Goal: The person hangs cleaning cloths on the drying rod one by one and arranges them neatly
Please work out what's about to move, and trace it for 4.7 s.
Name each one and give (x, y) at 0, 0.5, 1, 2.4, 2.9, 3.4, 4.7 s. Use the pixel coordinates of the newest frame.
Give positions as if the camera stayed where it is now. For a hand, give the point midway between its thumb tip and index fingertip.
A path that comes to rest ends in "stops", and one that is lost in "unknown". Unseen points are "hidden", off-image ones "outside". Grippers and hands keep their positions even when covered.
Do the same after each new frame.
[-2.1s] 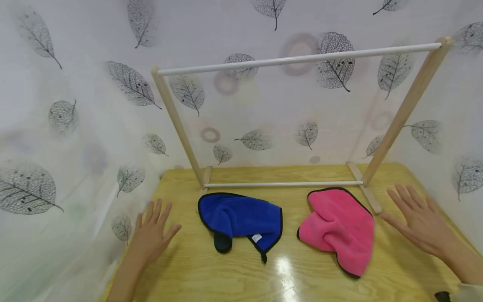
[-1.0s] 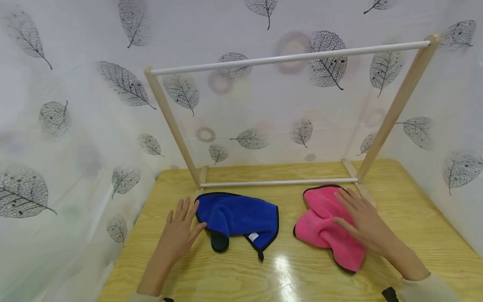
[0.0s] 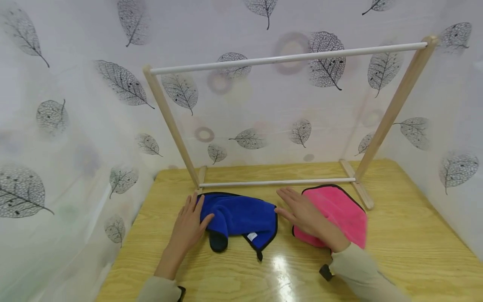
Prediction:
blue cleaning cloth: (239, 216) (239, 216) (239, 216) (247, 226) (246, 226) (247, 226) (247, 220)
left hand: (207, 206) (206, 205) (207, 211) (214, 212) (208, 205) (209, 207) (204, 193)
right hand: (277, 201) (270, 206) (268, 215) (278, 220) (273, 215) (274, 216) (280, 192)

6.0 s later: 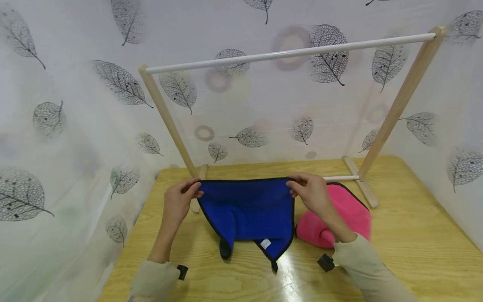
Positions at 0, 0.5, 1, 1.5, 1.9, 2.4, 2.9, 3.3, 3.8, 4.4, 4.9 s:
blue cleaning cloth: (248, 211) (245, 203) (239, 187) (233, 174) (233, 165) (231, 156) (228, 144) (225, 134) (221, 122) (218, 102) (220, 99)
left hand: (200, 182) (191, 174) (178, 160) (168, 144) (165, 133) (161, 121) (157, 109) (153, 96) (151, 80) (144, 57) (149, 57)
right hand: (286, 181) (286, 171) (283, 156) (282, 140) (285, 127) (284, 115) (280, 101) (277, 86) (276, 72) (272, 49) (271, 42)

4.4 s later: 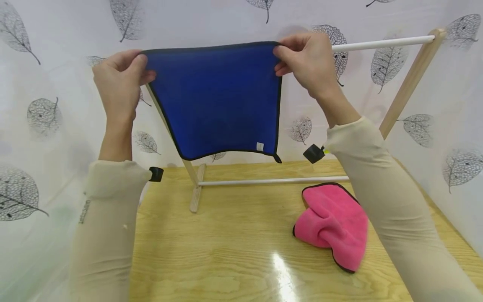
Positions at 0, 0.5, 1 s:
blue cleaning cloth: (218, 101) (220, 98) (218, 88)
left hand: (144, 55) (148, 54) (144, 44)
right hand: (274, 49) (272, 41) (272, 29)

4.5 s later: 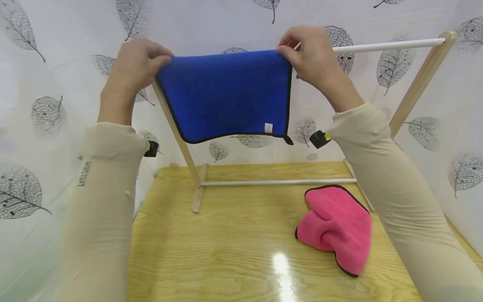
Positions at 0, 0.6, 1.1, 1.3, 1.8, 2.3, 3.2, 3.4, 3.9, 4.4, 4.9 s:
blue cleaning cloth: (227, 94) (227, 94) (226, 92) (226, 91) (227, 90) (226, 90) (224, 87) (225, 87) (223, 85) stops
left hand: (167, 55) (166, 58) (162, 59) (161, 58) (160, 58) (160, 64) (158, 58) (160, 61) stops

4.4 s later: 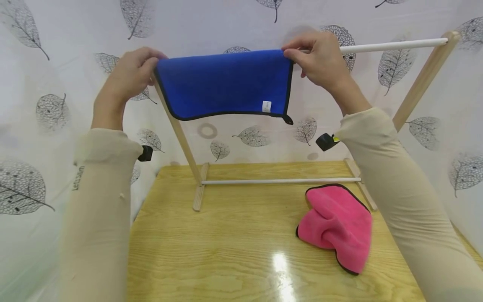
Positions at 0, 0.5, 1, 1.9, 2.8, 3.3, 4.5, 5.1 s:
left hand: (159, 57) (159, 60) (157, 61) (139, 51) (171, 121) (199, 153) (262, 197) (293, 206)
right hand: (283, 51) (285, 53) (286, 56) (310, 39) (342, 114) (348, 155) (346, 202) (344, 203)

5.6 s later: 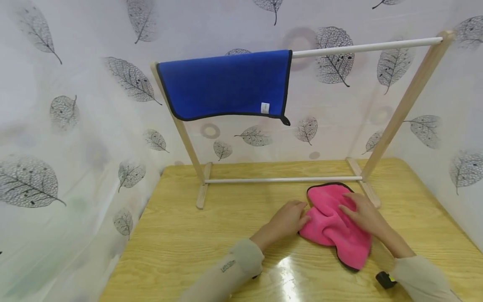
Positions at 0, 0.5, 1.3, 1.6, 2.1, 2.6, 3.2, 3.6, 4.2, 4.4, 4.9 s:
pink cleaning cloth: (337, 221) (335, 221) (324, 221) (317, 222) stops
left hand: (309, 210) (311, 218) (287, 214) (277, 211) (283, 204) (294, 196) (294, 197) (295, 198) (299, 192) (301, 195) (296, 200)
right hand: (342, 202) (339, 205) (345, 216) (343, 220) (353, 211) stops

